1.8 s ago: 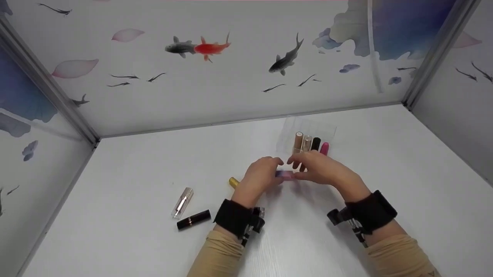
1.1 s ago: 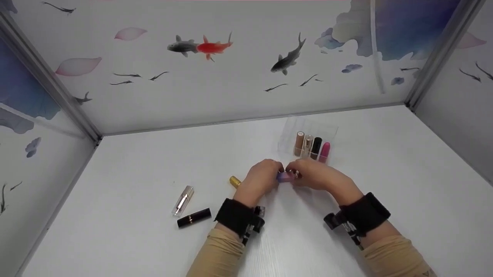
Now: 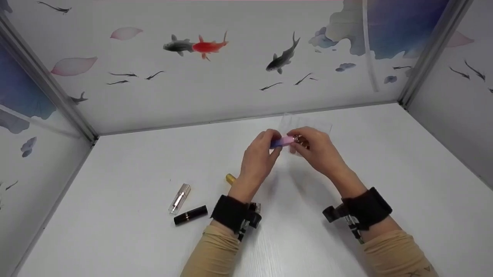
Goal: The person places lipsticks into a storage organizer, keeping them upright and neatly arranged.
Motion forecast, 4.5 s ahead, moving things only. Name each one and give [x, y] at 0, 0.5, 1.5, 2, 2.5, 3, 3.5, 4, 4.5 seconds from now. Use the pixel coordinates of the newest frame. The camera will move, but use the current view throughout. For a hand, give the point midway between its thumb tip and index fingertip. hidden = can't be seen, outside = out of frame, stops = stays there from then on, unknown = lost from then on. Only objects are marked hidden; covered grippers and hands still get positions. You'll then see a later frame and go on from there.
pink and blue gradient lipstick: [283, 142] [287, 133] [286, 131] [287, 136] [287, 138] [287, 140] stops
right hand: [293, 142] [296, 129] [293, 127] [292, 131] [292, 132] [293, 134] [291, 138] [292, 136] [284, 137]

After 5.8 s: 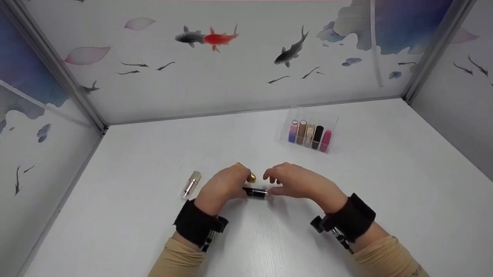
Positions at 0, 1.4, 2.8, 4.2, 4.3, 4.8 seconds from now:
black lipstick with silver base: [256, 192] [260, 186] [276, 145] [290, 119] [289, 119] [286, 119]
left hand: [251, 190] [251, 186] [279, 139] [286, 126] stops
right hand: [271, 187] [273, 188] [277, 145] [296, 114] stops

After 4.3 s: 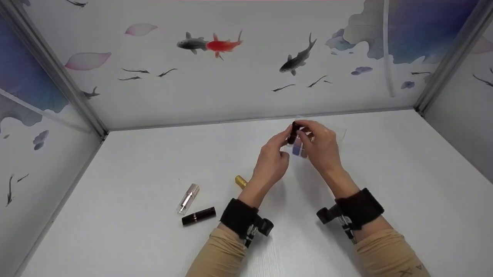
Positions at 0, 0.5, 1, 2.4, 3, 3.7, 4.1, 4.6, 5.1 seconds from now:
gold lipstick: [242, 182] [242, 182] [242, 182] [242, 182] [242, 182] [242, 182] [242, 182] [246, 188] [251, 188]
left hand: [290, 139] [288, 137] [291, 139] [294, 146] [289, 142] [268, 147] [254, 163] [248, 183] [247, 188]
right hand: [300, 128] [298, 128] [298, 131] [297, 137] [296, 136] [279, 151] [260, 180] [255, 191] [263, 187]

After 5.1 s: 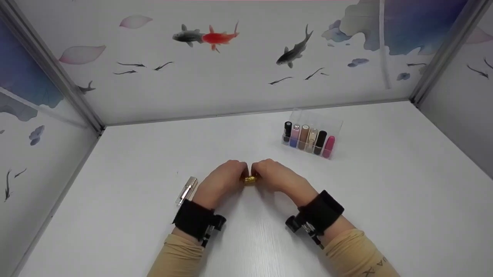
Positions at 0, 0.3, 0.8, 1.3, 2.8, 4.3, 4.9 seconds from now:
gold lipstick: [250, 179] [256, 172] [268, 166] [280, 153] [333, 122] [336, 134] [337, 135]
left hand: [246, 180] [255, 177] [268, 171] [281, 159] [335, 134] [337, 146] [337, 147]
right hand: [261, 178] [264, 174] [274, 166] [285, 152] [338, 117] [339, 132] [340, 131]

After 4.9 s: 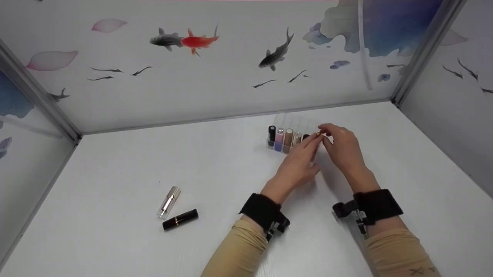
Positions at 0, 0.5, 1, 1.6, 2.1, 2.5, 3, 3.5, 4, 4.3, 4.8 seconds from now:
black lipstick with gold band: [180, 219] [180, 219] [180, 219] [180, 219] [179, 220] [190, 217] [209, 188] [227, 165] [246, 152] [266, 139] [297, 120]
left hand: [321, 150] [310, 151] [280, 171] [212, 201] [186, 222] [198, 219] [216, 192] [225, 172] [246, 158] [269, 140] [297, 126]
right hand: [324, 134] [319, 130] [293, 142] [232, 182] [205, 209] [208, 212] [217, 188] [238, 162] [255, 144] [273, 131] [304, 114]

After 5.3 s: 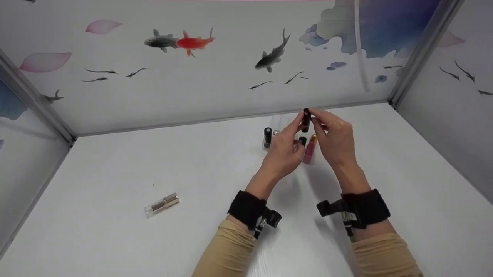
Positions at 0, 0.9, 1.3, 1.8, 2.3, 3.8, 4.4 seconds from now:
black lipstick with gold band: [306, 121] [306, 129] [310, 127] [309, 128] [306, 132] [304, 139] [304, 139]
left hand: [304, 129] [311, 137] [313, 138] [312, 139] [311, 142] [270, 157] [205, 181]
right hand: [314, 116] [314, 125] [317, 124] [315, 127] [313, 133] [282, 154] [221, 195]

